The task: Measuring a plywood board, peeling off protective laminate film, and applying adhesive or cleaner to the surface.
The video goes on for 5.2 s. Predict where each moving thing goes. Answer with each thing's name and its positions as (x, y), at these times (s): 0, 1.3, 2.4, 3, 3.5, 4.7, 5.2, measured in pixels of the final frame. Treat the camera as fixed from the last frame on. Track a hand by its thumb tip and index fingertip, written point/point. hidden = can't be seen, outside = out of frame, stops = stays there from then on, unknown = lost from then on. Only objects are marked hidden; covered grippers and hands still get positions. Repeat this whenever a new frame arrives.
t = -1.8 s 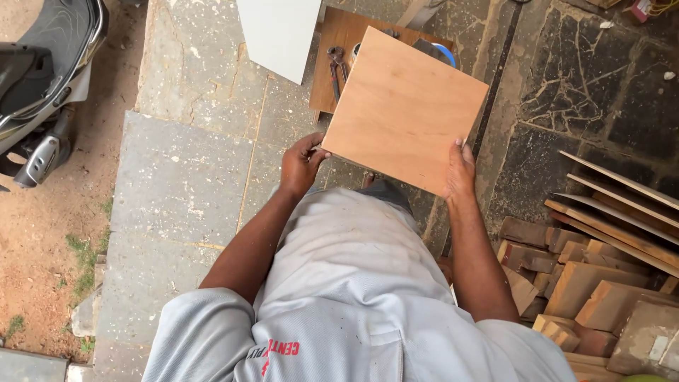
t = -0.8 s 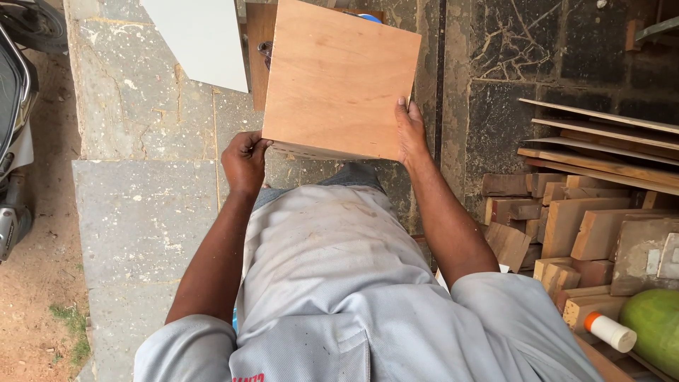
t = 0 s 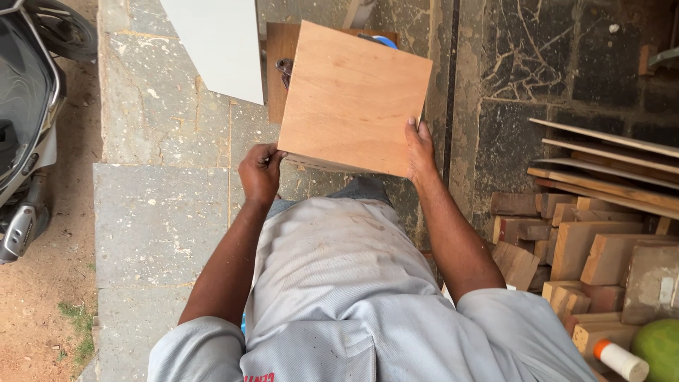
square plywood board: (353, 100) outside stops
white laminated board: (324, 166) (335, 121) (320, 119) (313, 59) stops
wood-grain laminate spreader strip: (375, 44) (375, 44) (368, 34) (368, 34) (365, 32) (366, 53) (362, 48)
left hand: (284, 151)/(280, 147) (285, 159)/(276, 153) (287, 177)/(278, 161) (354, 49)/(379, 57) (357, 51)/(376, 58) (356, 55)/(372, 64) (354, 56)/(370, 68)
right hand: (411, 119)/(403, 116) (447, 5)/(447, 9) (359, 68)/(382, 28) (361, 67)/(381, 37) (360, 66)/(375, 36) (372, 78)/(362, 49) (363, 76)/(364, 44)

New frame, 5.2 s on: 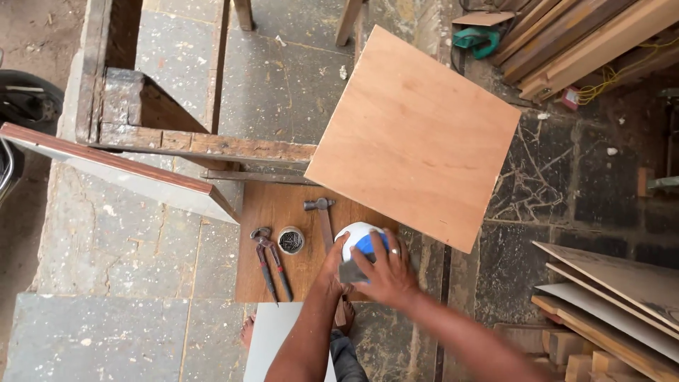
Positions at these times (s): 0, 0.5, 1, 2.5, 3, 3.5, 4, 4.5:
wood-grain laminate spreader strip: (354, 272) (355, 249) (361, 252) hidden hidden (385, 292) (383, 276) (411, 255)
left hand: (346, 231)/(364, 239) (344, 226)/(366, 231) (345, 231)/(364, 237) (338, 228)/(361, 236) (335, 249)/(351, 266) (368, 300)/(374, 305) (380, 309)/(383, 303) (383, 286)/(398, 232)
right hand: (354, 283)/(358, 245) (346, 267)/(363, 230) (349, 286)/(361, 240) (356, 287)/(369, 226) (384, 272)/(400, 238) (422, 275)/(390, 263) (378, 323)/(391, 290) (407, 261)/(410, 250)

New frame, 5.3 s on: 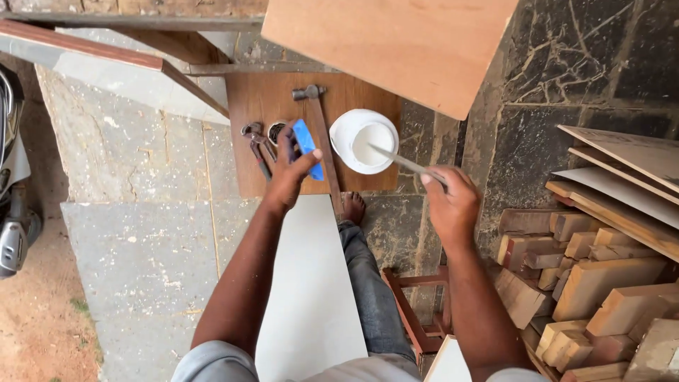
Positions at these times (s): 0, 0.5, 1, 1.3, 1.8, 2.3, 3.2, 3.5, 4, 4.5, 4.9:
white laminated board: (308, 286) (308, 286) (308, 286) (308, 286) (308, 286) (308, 336) outside (250, 380) (255, 361) (266, 354) (280, 350)
blue jar lid: (307, 149) (315, 148) (365, 129) (376, 138) (371, 141) (369, 152) stops
wood-grain laminate spreader strip: (405, 163) (393, 146) (419, 184) (451, 212) (461, 229) (501, 234) (274, 380) outside outside outside (274, 381)
left hand: (318, 154)/(296, 121) (328, 157)/(301, 117) (381, 158)/(351, 97) (397, 168)/(385, 107) (410, 190)/(396, 121) (274, 364)/(272, 328) (253, 332)/(254, 308) (250, 328)/(255, 309) (245, 324)/(255, 306) (247, 330)/(254, 308) (251, 338)/(256, 312)
right hand: (424, 174)/(426, 168) (410, 154)/(408, 149) (449, 183)/(446, 175) (483, 218)/(481, 210) (492, 240)/(493, 226) (527, 279)/(538, 257) outside/(290, 380) outside outside outside outside/(281, 378)

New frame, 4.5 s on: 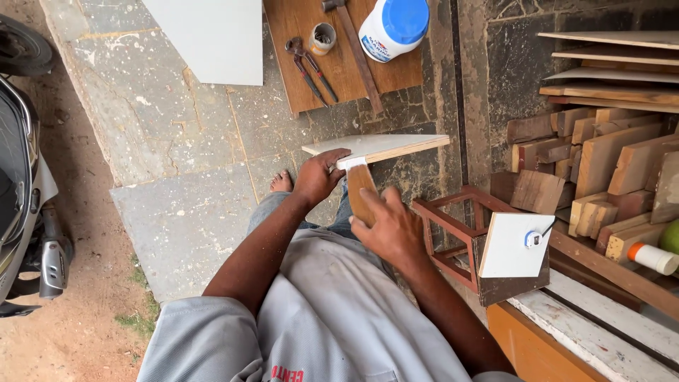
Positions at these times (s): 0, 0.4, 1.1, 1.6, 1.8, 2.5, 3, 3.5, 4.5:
white laminated board: (379, 147) (380, 149) (382, 151) (378, 153) (378, 151) (376, 159) (368, 165) (376, 166) (376, 166)
blue jar lid: (405, 18) (405, 18) (405, 18) (405, 18) (405, 18) (405, 18) (405, 18) (405, 18) (386, 32)
wood-grain laminate spreader strip: (361, 191) (381, 183) (422, 176) (438, 175) (442, 173) (482, 156) (493, 88) (474, 68) (415, 32)
left hand: (344, 171)/(347, 150) (351, 173)/(348, 154) (350, 172)/(348, 154) (350, 172)/(346, 154) (349, 170)/(345, 152) (346, 188)/(344, 170) (342, 201)/(336, 169) (396, 73)/(391, 44) (404, 52)/outside
right hand: (356, 220)/(368, 186) (377, 216)/(388, 182) (419, 204)/(432, 174) (440, 197)/(454, 169) (446, 198)/(458, 171) (488, 178)/(493, 160) (512, 108)/(510, 88) (502, 87)/(494, 68) (435, 51)/(437, 23)

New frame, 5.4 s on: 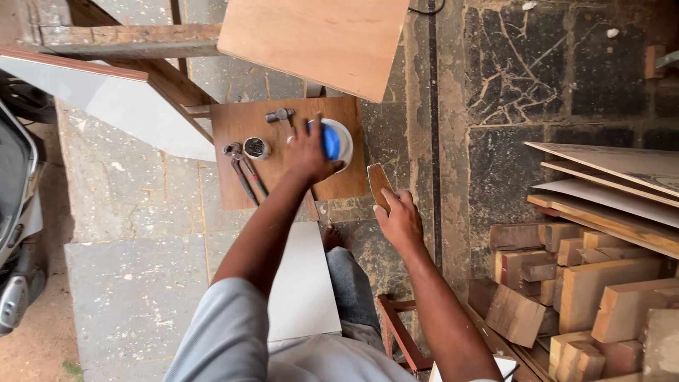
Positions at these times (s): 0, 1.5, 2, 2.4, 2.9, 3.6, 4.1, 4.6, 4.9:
white laminated board: (300, 284) (285, 283) stops
wood-grain laminate spreader strip: (380, 187) (343, 151) stops
small can of nails: (255, 147) (255, 147) (255, 147) (255, 147) (255, 147) (274, 186) (281, 193) (274, 165) (255, 132)
left hand: (341, 167)/(317, 112) (242, 328)/(232, 293) (241, 318)/(224, 289) (241, 324)/(219, 296) (235, 326)/(216, 297) (234, 338)/(221, 299) stops
right hand: (377, 207)/(385, 189) (338, 304)/(326, 285) (350, 250)/(340, 240) (387, 88)/(390, 84) (268, 187)/(270, 171) (268, 168)/(284, 170) (270, 181)/(295, 172) (264, 177)/(270, 149) (243, 144)/(252, 111)

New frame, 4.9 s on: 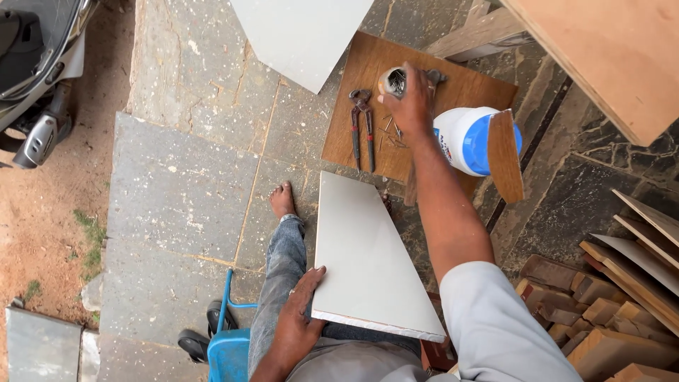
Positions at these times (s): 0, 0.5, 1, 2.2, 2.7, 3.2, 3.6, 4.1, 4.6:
square plywood board: (610, 48) (610, 48) (610, 48) (610, 48) (610, 48) (610, 48) (610, 48) (675, 36) (540, 184)
white laminated board: (366, 260) (365, 254) (369, 257) (375, 282) (384, 283) (384, 280) (387, 266) (396, 271) (392, 263)
wooden-handled hammer: (421, 133) (421, 133) (423, 125) (498, 252) (510, 268) (487, 262) (491, 265) (495, 271) (469, 281)
left hand: (326, 313)/(321, 269) (327, 310)/(321, 266) (322, 313)/(322, 265) (322, 289)/(324, 253) (315, 296)/(338, 264) (306, 295)/(330, 256) (476, 59)/(441, 46) (579, 60)/(562, 54) (411, 222)/(420, 190)
right hand: (382, 95)/(412, 59) (401, 112)/(405, 104) (410, 178)/(415, 166) (471, 315)/(483, 318) (460, 302)/(460, 288) (451, 300)/(443, 289) (457, 301)/(451, 289) (465, 304)/(457, 293) (465, 289)/(454, 279)

